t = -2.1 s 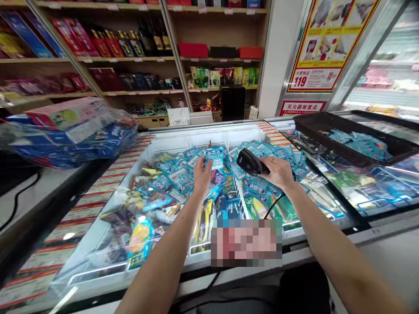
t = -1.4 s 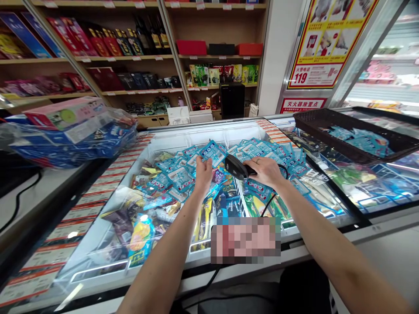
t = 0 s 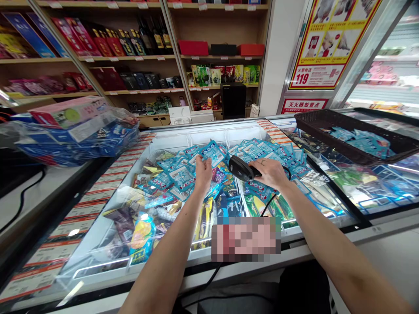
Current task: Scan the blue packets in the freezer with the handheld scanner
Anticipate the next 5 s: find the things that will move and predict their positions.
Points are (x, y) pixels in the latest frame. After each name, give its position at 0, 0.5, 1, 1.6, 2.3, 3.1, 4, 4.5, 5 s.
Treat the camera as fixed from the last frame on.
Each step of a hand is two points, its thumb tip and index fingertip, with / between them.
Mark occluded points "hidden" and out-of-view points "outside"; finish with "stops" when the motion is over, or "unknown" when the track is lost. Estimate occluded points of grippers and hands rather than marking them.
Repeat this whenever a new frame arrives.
black handheld barcode scanner: (244, 169) (245, 167) (248, 164) (251, 161) (252, 161) (250, 163) (246, 166) stops
small blue packet: (211, 155) (212, 155) (211, 157) (201, 156) stops
small blue packet: hidden hidden hidden hidden (224, 172) (220, 159) stops
left hand: (211, 159)/(208, 158) (211, 158)/(208, 157) (208, 160)/(204, 152) (222, 168)/(221, 168) (231, 172)/(228, 167) (220, 165)/(216, 156) (215, 163)/(215, 154) stops
right hand: (251, 174)/(250, 166) (253, 173)/(251, 165) (256, 171)/(255, 161) (259, 168)/(257, 159) (258, 169)/(257, 159) (258, 170)/(256, 161) (255, 172)/(253, 164) stops

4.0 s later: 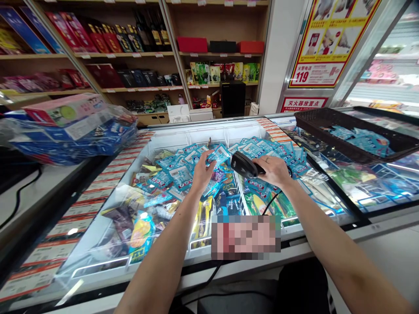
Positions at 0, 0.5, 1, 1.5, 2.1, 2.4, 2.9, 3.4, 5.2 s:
black handheld barcode scanner: (246, 165) (246, 165) (245, 165) (249, 161) (253, 159) (255, 157) (262, 153) (263, 153) (254, 157)
small blue packet: (219, 156) (220, 156) (219, 157) (211, 156) (207, 159) (207, 159) (207, 159) (207, 159) hidden
small blue packet: hidden hidden hidden hidden hidden hidden (261, 178) (260, 180) (218, 159)
left hand: (215, 161)/(214, 152) (216, 161)/(216, 152) (216, 162)/(216, 153) (210, 161)/(209, 150) (224, 167)/(225, 167) (221, 165)/(218, 168) (238, 173)/(237, 167) (266, 201)/(264, 176) (213, 164)/(211, 157)
right hand: (255, 171)/(253, 163) (255, 171)/(253, 163) (254, 171)/(252, 164) (258, 168)/(256, 159) (261, 167)/(259, 157) (263, 166)/(262, 156) (268, 162)/(268, 152) (268, 163)/(269, 153) (262, 164)/(261, 155)

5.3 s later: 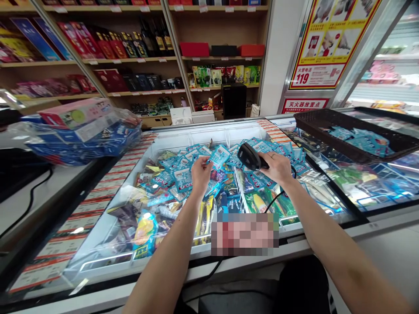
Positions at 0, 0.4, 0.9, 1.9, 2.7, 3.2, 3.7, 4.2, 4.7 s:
black handheld barcode scanner: (252, 158) (247, 163) (242, 164) (237, 156) (235, 161) (233, 161) (234, 160) (239, 156) (243, 154)
small blue packet: (219, 156) (221, 156) (219, 157) (217, 160) (217, 158) (216, 156) (217, 155) (207, 151) (204, 160)
left hand: (212, 163)/(211, 158) (215, 163)/(212, 161) (215, 163)/(212, 161) (214, 163)/(211, 161) (215, 163)/(212, 161) (215, 163)/(212, 161) (216, 163)/(212, 160) (202, 160)/(198, 155) (230, 173)/(234, 161)
right hand: (260, 164)/(258, 155) (254, 169)/(252, 159) (250, 172)/(249, 163) (246, 162)/(243, 153) (243, 166)/(241, 158) (242, 167)/(240, 158) (242, 166)/(241, 157) (246, 163)/(245, 155) (250, 161)/(250, 153)

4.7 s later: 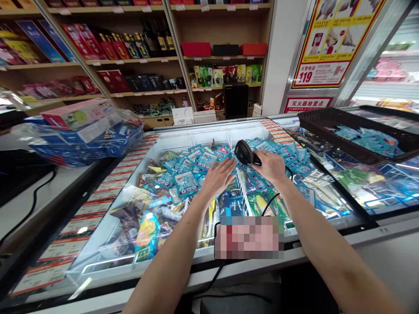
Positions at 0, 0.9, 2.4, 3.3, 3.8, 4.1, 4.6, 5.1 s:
black handheld barcode scanner: (246, 154) (244, 156) (241, 162) (240, 164) (247, 152) (250, 149) stops
small blue packet: (229, 165) (217, 167) (220, 158) (220, 159) (212, 159) (204, 162) stops
left hand: (233, 175)/(237, 162) (228, 169)/(224, 164) (215, 163)/(212, 158) (215, 163)/(213, 159) (213, 164)/(206, 150) (236, 176)/(241, 163) (230, 170)/(228, 169) (231, 172)/(235, 163)
right hand: (254, 162)/(254, 153) (252, 165)/(251, 155) (249, 167)/(248, 160) (248, 169)/(247, 161) (254, 161)/(255, 152) stops

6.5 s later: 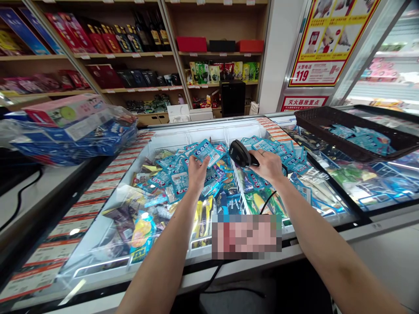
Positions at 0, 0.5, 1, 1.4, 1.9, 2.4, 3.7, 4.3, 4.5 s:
black handheld barcode scanner: (242, 155) (237, 164) (237, 165) (245, 151) (252, 146) (255, 143) (251, 145) (249, 148) (246, 150)
small blue packet: hidden hidden hidden hidden hidden (227, 154) (224, 150) (222, 153) (215, 152)
left hand: (209, 157)/(202, 158) (207, 157)/(203, 160) (208, 157)/(204, 159) (208, 159)/(202, 154) (220, 167)/(220, 166) (221, 167)/(226, 164) (232, 155)/(231, 154) (220, 160)/(213, 155) (213, 159)/(207, 153)
right hand: (250, 162)/(249, 153) (247, 169)/(244, 160) (246, 170)/(243, 161) (253, 159)/(253, 151) (256, 155)/(259, 147) (260, 152)/(263, 145) (255, 154)/(258, 146) (254, 156)/(256, 147) (253, 158)/(254, 150)

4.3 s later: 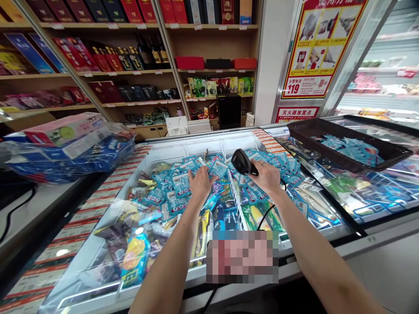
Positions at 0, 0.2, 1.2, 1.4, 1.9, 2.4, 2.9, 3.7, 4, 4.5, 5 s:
black handheld barcode scanner: (244, 163) (242, 166) (235, 174) (241, 166) (247, 161) (248, 159) (243, 164) (235, 173) (237, 178) stops
small blue packet: (218, 168) (211, 168) (212, 166) (208, 169) (199, 166) (200, 168) hidden hidden hidden hidden hidden
small blue packet: hidden hidden hidden hidden (233, 167) (232, 168) (220, 173) (213, 170) (215, 170) stops
left hand: (216, 175)/(209, 170) (209, 174)/(203, 169) (208, 174)/(205, 166) (204, 174)/(202, 164) (209, 175)/(210, 171) (230, 173)/(230, 168) (227, 176)/(214, 172) (208, 177)/(206, 169) (210, 177)/(209, 168) stops
right hand: (249, 171)/(251, 163) (248, 173)/(248, 165) (243, 180)/(242, 171) (248, 174)/(248, 165) (252, 170)/(254, 161) (253, 168)/(256, 161) (249, 172)/(251, 164) (243, 180)/(242, 170) (246, 184)/(244, 175) stops

